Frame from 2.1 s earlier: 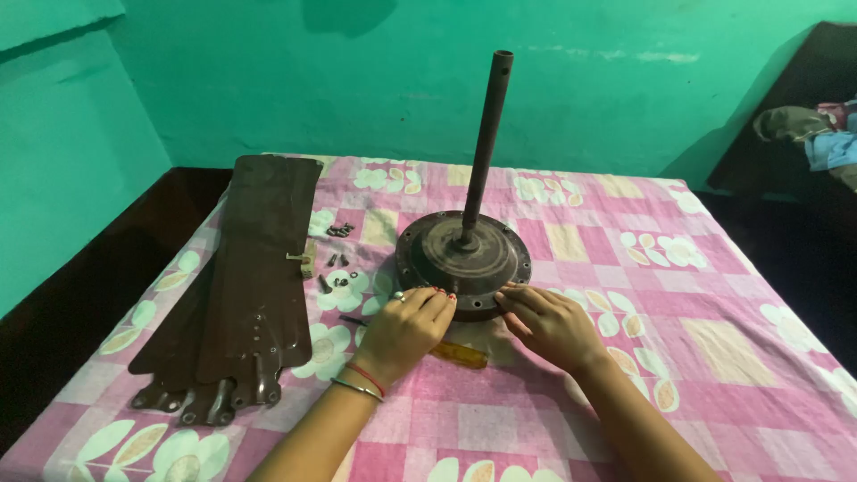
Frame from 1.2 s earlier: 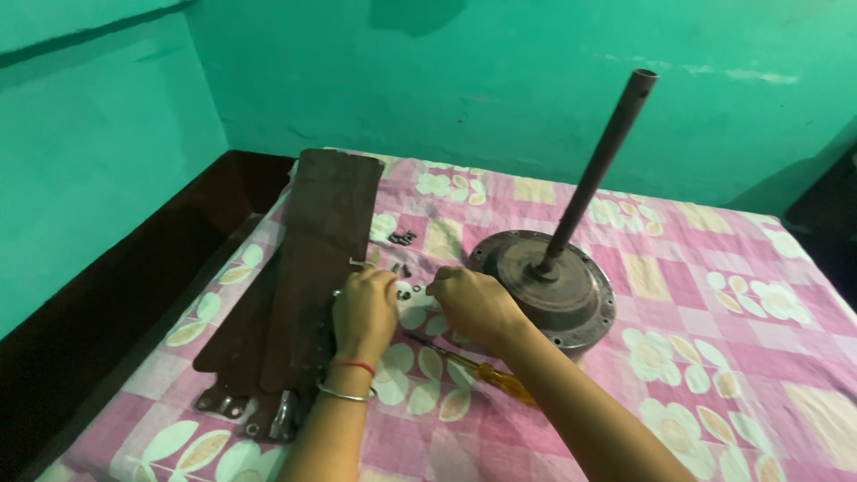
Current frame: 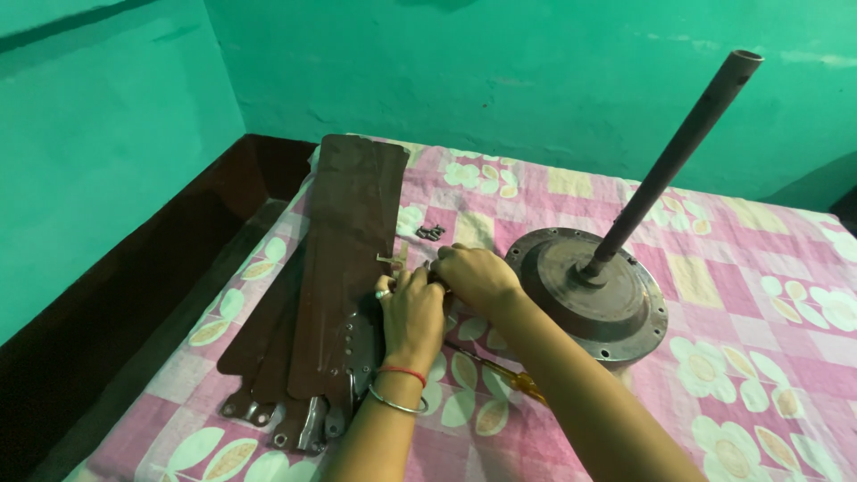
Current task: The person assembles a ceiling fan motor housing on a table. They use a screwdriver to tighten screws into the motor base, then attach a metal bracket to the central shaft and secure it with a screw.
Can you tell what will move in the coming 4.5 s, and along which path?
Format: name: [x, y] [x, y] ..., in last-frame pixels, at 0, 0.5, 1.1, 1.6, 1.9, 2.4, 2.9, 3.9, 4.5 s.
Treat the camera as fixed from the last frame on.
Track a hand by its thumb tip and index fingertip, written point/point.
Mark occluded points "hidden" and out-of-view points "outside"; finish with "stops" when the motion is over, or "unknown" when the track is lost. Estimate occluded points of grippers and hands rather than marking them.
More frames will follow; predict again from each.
small dark screw: hidden [480, 265] [656, 328] [658, 329] stops
left hand: [435, 294]/[442, 291] [467, 288]/[461, 289] [590, 365]/[596, 355] [615, 365]/[613, 356] [620, 370]/[626, 357] [619, 372]/[627, 358] [616, 370]/[624, 357] [621, 376]/[632, 362] [625, 379]/[633, 357]
right hand: [453, 276]/[445, 274] [481, 273]/[475, 252] [662, 335]/[670, 316] [662, 336]/[669, 314] [664, 335]/[673, 314] stops

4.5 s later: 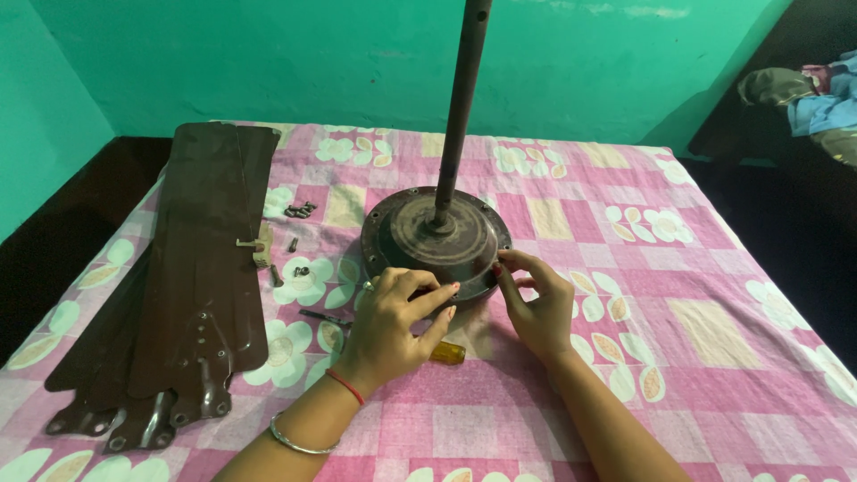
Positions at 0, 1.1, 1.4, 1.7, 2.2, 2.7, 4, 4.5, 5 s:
yellow-handled screwdriver: [439, 351] [439, 351] [439, 351] [439, 351] [439, 351] [444, 336] [443, 181] [450, 186] [455, 183]
small dark screw: [497, 264] [457, 285] [456, 285] [456, 286] [454, 288] [452, 287] [459, 289] stops
left hand: [450, 312]/[455, 291] [412, 278]/[416, 269] [410, 280]/[416, 271] [408, 280]/[414, 270] [424, 302]/[420, 295] [417, 350]/[415, 342] [462, 190]/[448, 145] [471, 195]/[465, 144] [476, 194]/[466, 143]
right hand: [498, 270]/[503, 251] [464, 295]/[457, 276] [463, 295]/[456, 275] [462, 296]/[456, 275] [461, 296]/[456, 277] [459, 296]/[456, 276] [461, 297]/[462, 280] stops

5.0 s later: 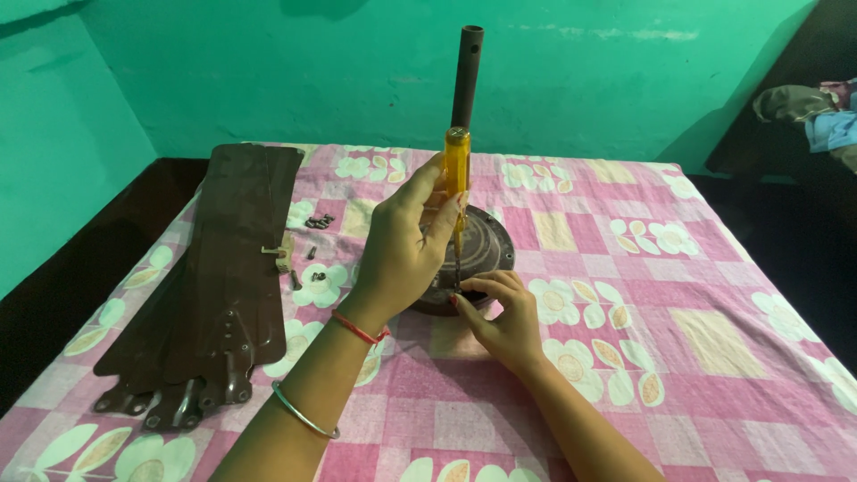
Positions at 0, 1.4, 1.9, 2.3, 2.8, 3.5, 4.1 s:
yellow-handled screwdriver: [458, 194] [469, 188] [471, 189] [474, 187] [471, 189] [464, 189] [459, 188]
left hand: [464, 198]/[455, 153] [488, 184]/[471, 116] [489, 186]/[481, 110] [490, 183]/[484, 106] [491, 193]/[478, 126] [484, 186]/[471, 123] [477, 181]/[468, 116]

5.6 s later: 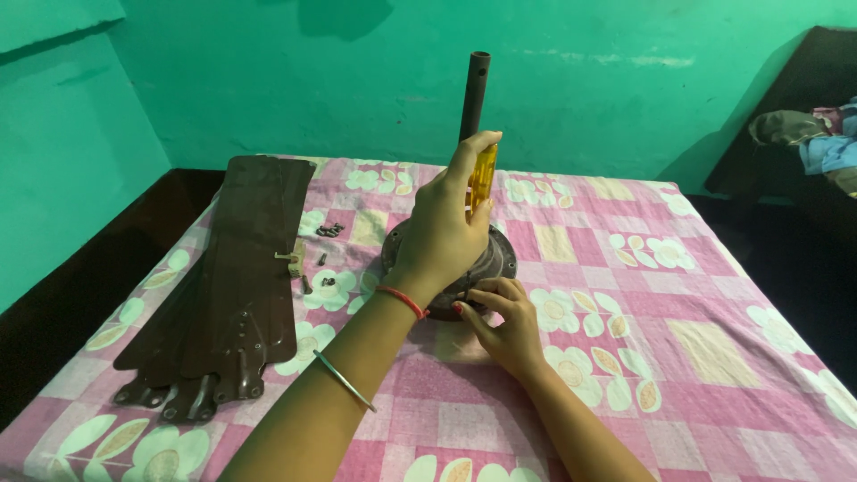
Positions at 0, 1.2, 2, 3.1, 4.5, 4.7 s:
left hand: [498, 196]/[496, 131] [488, 196]/[493, 134] [508, 202]/[533, 137] [494, 189]/[494, 124] [490, 193]/[484, 127] [501, 192]/[491, 126]

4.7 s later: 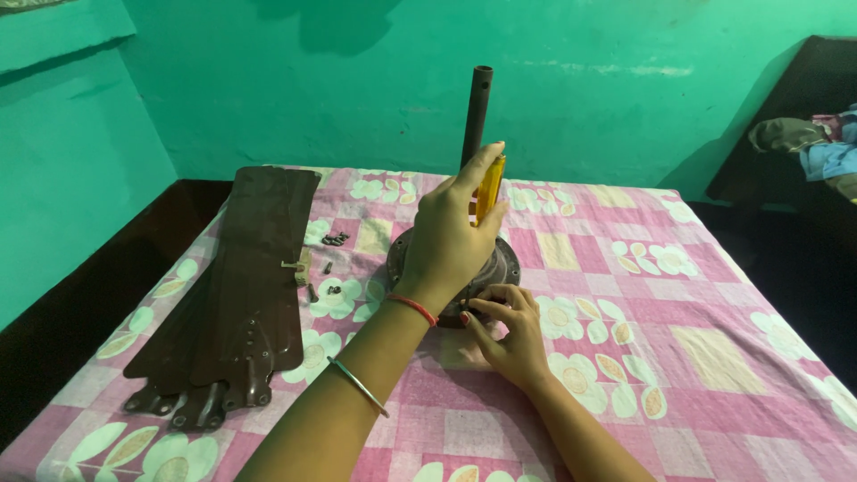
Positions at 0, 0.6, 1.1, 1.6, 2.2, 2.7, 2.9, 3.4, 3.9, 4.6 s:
left hand: [508, 204]/[499, 140] [493, 196]/[494, 143] [496, 194]/[485, 140] [506, 194]/[505, 152] [507, 195]/[506, 143] [505, 203]/[505, 146] [507, 205]/[508, 146] [505, 206]/[507, 147] [493, 201]/[496, 139] [491, 192]/[485, 138]

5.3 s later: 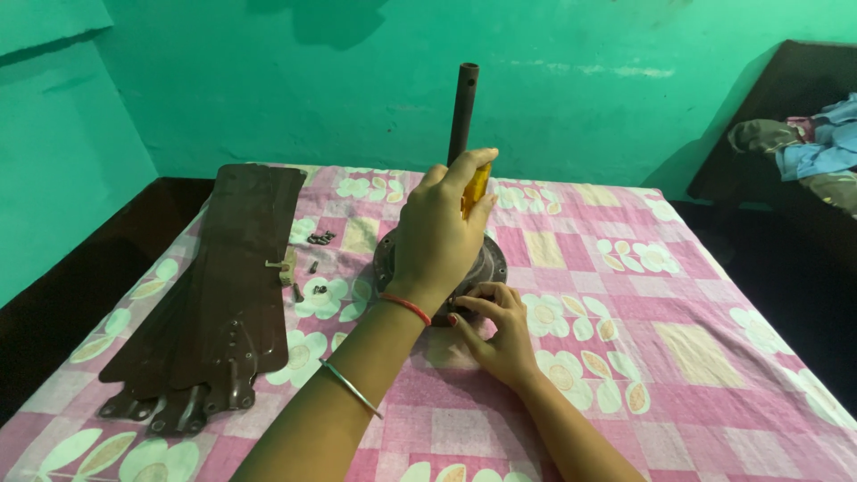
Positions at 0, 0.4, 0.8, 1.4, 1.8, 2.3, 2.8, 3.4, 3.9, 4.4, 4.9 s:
dark brown fan motor housing with shaft: [479, 268] [479, 268] [479, 268] [479, 268] [479, 268] [479, 268] [479, 268] [428, 265] stops
yellow-handled screwdriver: [474, 195] [475, 197] [471, 189] [473, 191] [478, 192] [377, 215] [375, 325] [392, 357] stops
left hand: [491, 196]/[488, 151] [492, 207]/[489, 150] [483, 201]/[482, 141] [487, 202]/[485, 142] [488, 206]/[492, 144] [392, 197]/[347, 151] [373, 308]/[347, 291] [380, 300]/[391, 278] [399, 313]/[403, 296] [393, 311]/[400, 293] [402, 318]/[413, 302]
right hand: [458, 322]/[456, 300] [457, 322]/[456, 301] [457, 320]/[458, 300] [456, 322]/[456, 300] [455, 323]/[456, 301] [455, 322]/[454, 300] [458, 322]/[454, 300] [440, 329]/[427, 302] [466, 323]/[452, 305] [444, 336]/[441, 303] [478, 318]/[476, 302]

